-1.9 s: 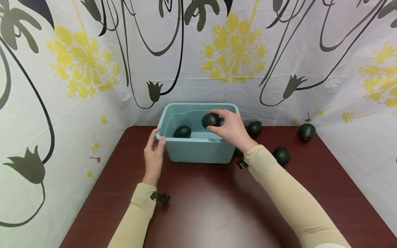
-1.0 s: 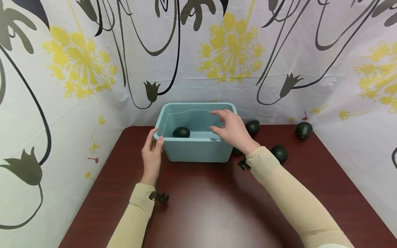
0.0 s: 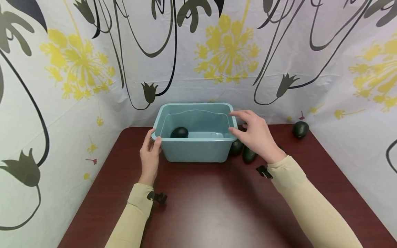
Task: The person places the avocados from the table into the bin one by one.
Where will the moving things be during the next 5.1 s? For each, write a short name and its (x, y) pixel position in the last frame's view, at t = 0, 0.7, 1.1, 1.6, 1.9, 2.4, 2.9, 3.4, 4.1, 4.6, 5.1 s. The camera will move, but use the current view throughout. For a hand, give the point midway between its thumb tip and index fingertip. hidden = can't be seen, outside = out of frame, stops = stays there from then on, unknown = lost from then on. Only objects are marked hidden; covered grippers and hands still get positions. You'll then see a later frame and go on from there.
right hand: (233, 122) (258, 123) (267, 127) (275, 131) (278, 135) (279, 142) (276, 147) stops

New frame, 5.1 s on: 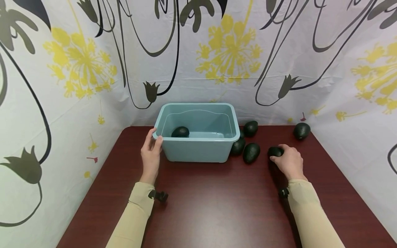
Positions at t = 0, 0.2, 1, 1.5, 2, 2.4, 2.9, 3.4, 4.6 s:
dark green avocado: (276, 153) (276, 153) (276, 151) (275, 150) (274, 148) (275, 146) (274, 144) (272, 143) (268, 138)
right hand: (279, 151) (279, 151) (279, 149) (278, 149) (278, 147) (278, 145) (278, 143) (276, 141) (270, 135)

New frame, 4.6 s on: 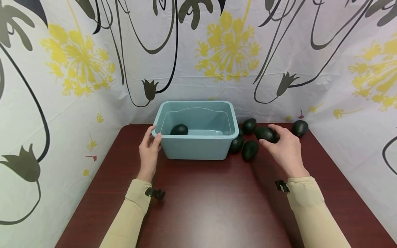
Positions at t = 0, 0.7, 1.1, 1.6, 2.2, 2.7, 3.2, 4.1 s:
dark green avocado: (266, 135) (263, 130) (261, 128) (256, 125) (250, 119) (247, 117) (242, 114) (228, 109)
right hand: (268, 133) (265, 128) (265, 127) (261, 125) (254, 119) (251, 116) (245, 114) (231, 108)

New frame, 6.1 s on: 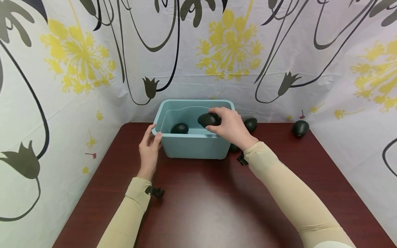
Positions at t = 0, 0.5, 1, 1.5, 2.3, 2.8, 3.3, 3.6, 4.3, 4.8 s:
dark green avocado: (209, 121) (209, 121) (206, 127) (207, 135) stops
right hand: (210, 120) (210, 121) (211, 118) (218, 116) (237, 115) (248, 118) (253, 127) (255, 132) (252, 141) (251, 145)

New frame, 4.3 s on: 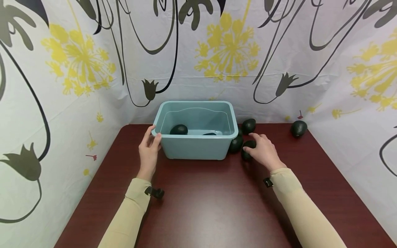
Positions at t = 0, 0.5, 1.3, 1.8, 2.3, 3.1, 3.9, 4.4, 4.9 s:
dark green avocado: (249, 150) (249, 150) (251, 148) (251, 147) (254, 147) (254, 147) (255, 144) stops

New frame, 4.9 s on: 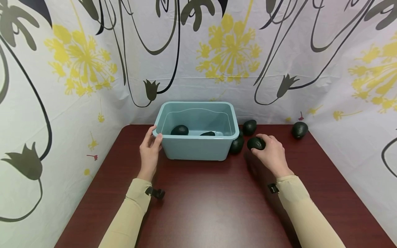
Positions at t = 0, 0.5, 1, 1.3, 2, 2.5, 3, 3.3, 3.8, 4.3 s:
dark green avocado: (256, 144) (257, 144) (258, 144) (258, 144) (257, 143) (256, 141) (255, 139) (254, 140) (253, 138) (252, 135)
right hand: (259, 142) (259, 143) (260, 142) (260, 142) (259, 141) (258, 139) (257, 137) (255, 138) (255, 135) (253, 132)

